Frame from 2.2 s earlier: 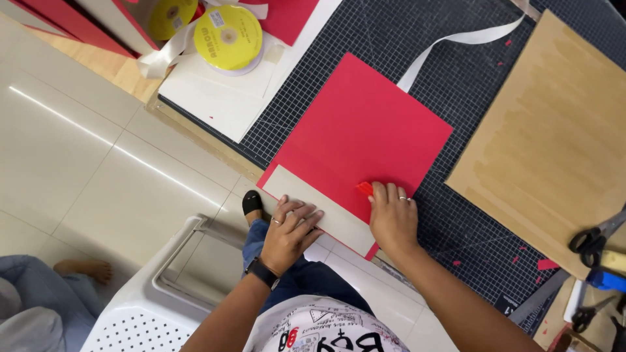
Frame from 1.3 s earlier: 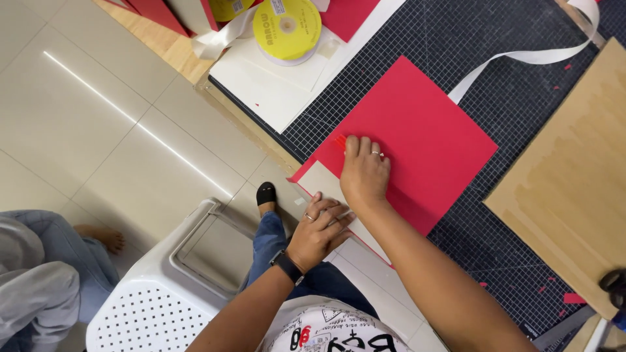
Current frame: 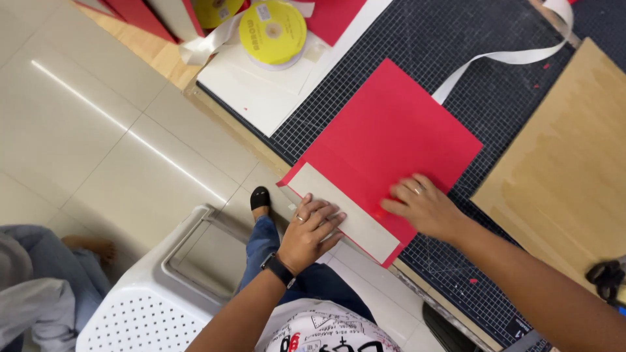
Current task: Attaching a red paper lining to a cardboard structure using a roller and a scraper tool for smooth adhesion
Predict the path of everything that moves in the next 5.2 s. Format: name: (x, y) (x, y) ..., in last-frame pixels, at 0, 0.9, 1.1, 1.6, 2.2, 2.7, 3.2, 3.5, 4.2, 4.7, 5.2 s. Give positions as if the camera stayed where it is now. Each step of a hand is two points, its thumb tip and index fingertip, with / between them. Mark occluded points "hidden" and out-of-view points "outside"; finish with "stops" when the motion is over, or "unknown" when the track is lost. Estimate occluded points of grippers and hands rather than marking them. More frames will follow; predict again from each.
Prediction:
small red plastic scraper: (385, 211) (311, 145) (319, 138) (338, 145) (368, 201) (402, 210) (403, 223) (393, 225) (420, 132) (395, 188) (389, 186)
right hand: (395, 207)/(383, 203) (322, 151)/(325, 130) (324, 146)/(328, 124) (344, 150)/(350, 130) (371, 211)/(375, 192) (405, 219)/(410, 203) (406, 232)/(412, 214) (398, 235)/(400, 217) (427, 141)/(434, 127) (403, 199)/(398, 179) (409, 193)/(399, 180)

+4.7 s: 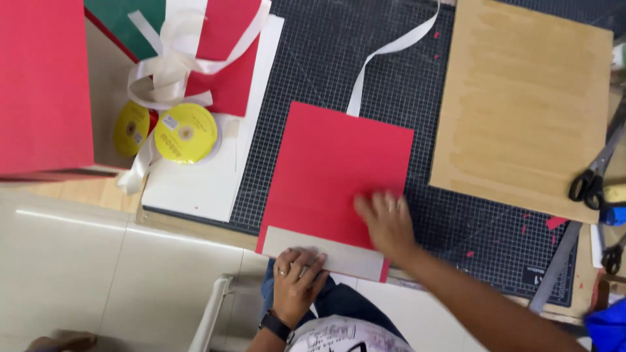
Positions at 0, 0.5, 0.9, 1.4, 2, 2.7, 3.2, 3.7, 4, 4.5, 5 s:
small red plastic scraper: (360, 206) (354, 207) (296, 197) (379, 213) (332, 208) (305, 206) (320, 210) (382, 214) (327, 151) (301, 154) (284, 126)
left hand: (326, 271)/(324, 258) (328, 270)/(324, 258) (327, 271)/(323, 258) (328, 271)/(324, 257) (329, 270)/(325, 256) (330, 271)/(325, 257) (331, 272)/(326, 257) (332, 272)/(328, 255) (328, 274)/(324, 258) (314, 267)/(320, 258) (303, 266)/(317, 256)
right hand: (372, 213)/(359, 197) (374, 205)/(360, 199) (313, 182)/(295, 190) (394, 200)/(373, 208) (340, 215)/(340, 206) (312, 212)/(314, 205) (335, 218)/(331, 211) (384, 224)/(387, 216) (337, 152)/(339, 148) (307, 156)/(310, 149) (302, 132)/(301, 127)

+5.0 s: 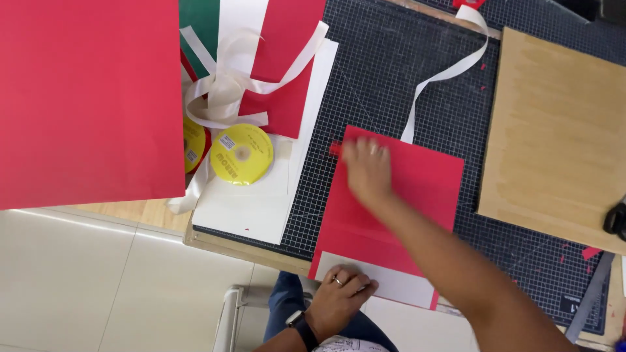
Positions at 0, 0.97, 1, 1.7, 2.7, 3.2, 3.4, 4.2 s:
small red plastic scraper: (336, 149) (399, 139) (397, 141) (386, 149) (366, 131) (354, 133) (350, 136) (429, 159)
right hand: (355, 156)/(353, 150) (405, 150)/(410, 146) (406, 148)/(410, 145) (397, 151)/(399, 153) (381, 132)/(380, 132) (371, 135)/(365, 135) (373, 146)/(360, 138) (431, 167)/(441, 167)

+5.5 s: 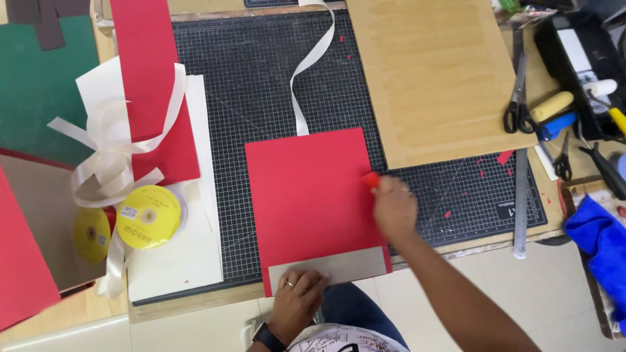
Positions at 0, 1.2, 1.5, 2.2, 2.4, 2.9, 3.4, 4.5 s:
red-lined cardboard cover with white ribbon: (316, 210) (310, 212) (312, 211) (314, 250) (312, 260) (316, 264) (319, 271) (308, 260)
small red plastic scraper: (371, 181) (383, 233) (381, 228) (339, 190) (334, 192) (274, 200) (253, 199) (413, 160)
left hand: (321, 291)/(328, 276) (252, 204)/(254, 208) (269, 152)/(272, 146) (267, 226)/(274, 207) (273, 234)/(281, 218) (287, 228)/(288, 226) (295, 230)/(296, 228) (268, 217)/(271, 207)
right hand: (376, 189)/(385, 188) (379, 226)/(380, 230) (376, 223)/(375, 224) (334, 199)/(345, 149) (327, 197)/(342, 146) (264, 213)/(270, 154) (247, 206)/(240, 156) (411, 162)/(442, 127)

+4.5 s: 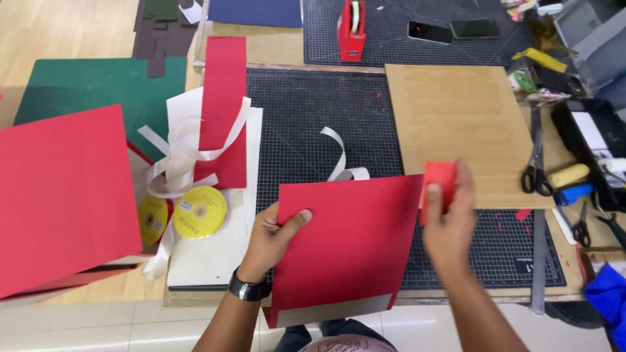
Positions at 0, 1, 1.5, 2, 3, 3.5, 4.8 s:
red-lined cardboard cover with white ribbon: (342, 252) (331, 224) (338, 194) (324, 195) (282, 187) (279, 196) (279, 204)
small red plastic scraper: (438, 186) (442, 239) (462, 213) (428, 181) (363, 134) (292, 69) (288, 132)
left hand: (316, 210)/(318, 205) (281, 161)/(279, 159) (292, 104)/(251, 82) (356, 145)/(338, 125) (289, 166)/(280, 125) (283, 165)/(276, 128) (296, 177)/(244, 132)
right hand: (436, 187)/(464, 162) (395, 251)/(417, 246) (390, 216)/(414, 214) (348, 181)/(371, 183) (309, 140)/(319, 131) (283, 69)/(279, 53) (277, 136)/(274, 125)

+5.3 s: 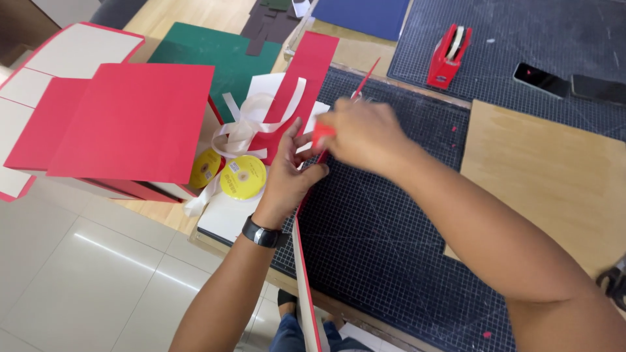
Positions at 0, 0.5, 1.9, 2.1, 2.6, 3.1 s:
red-lined cardboard cover with white ribbon: (308, 191) (305, 186) (447, 236) (470, 251) (460, 239) (456, 217)
small red plastic scraper: (323, 136) (390, 115) (496, 331) (515, 351) stops
large black-handled scissors: (615, 282) (615, 282) (615, 282) (615, 282) (615, 282) (623, 267)
left hand: (329, 170)/(296, 119) (320, 163)/(317, 132) (456, 220)/(482, 218) (489, 243)/(507, 258) (475, 228)/(487, 241) (500, 244)/(510, 232)
right hand: (322, 144)/(320, 128) (385, 116)/(386, 96) (454, 321)/(472, 303) outside/(510, 339) (594, 296)/(620, 304) (594, 276)/outside

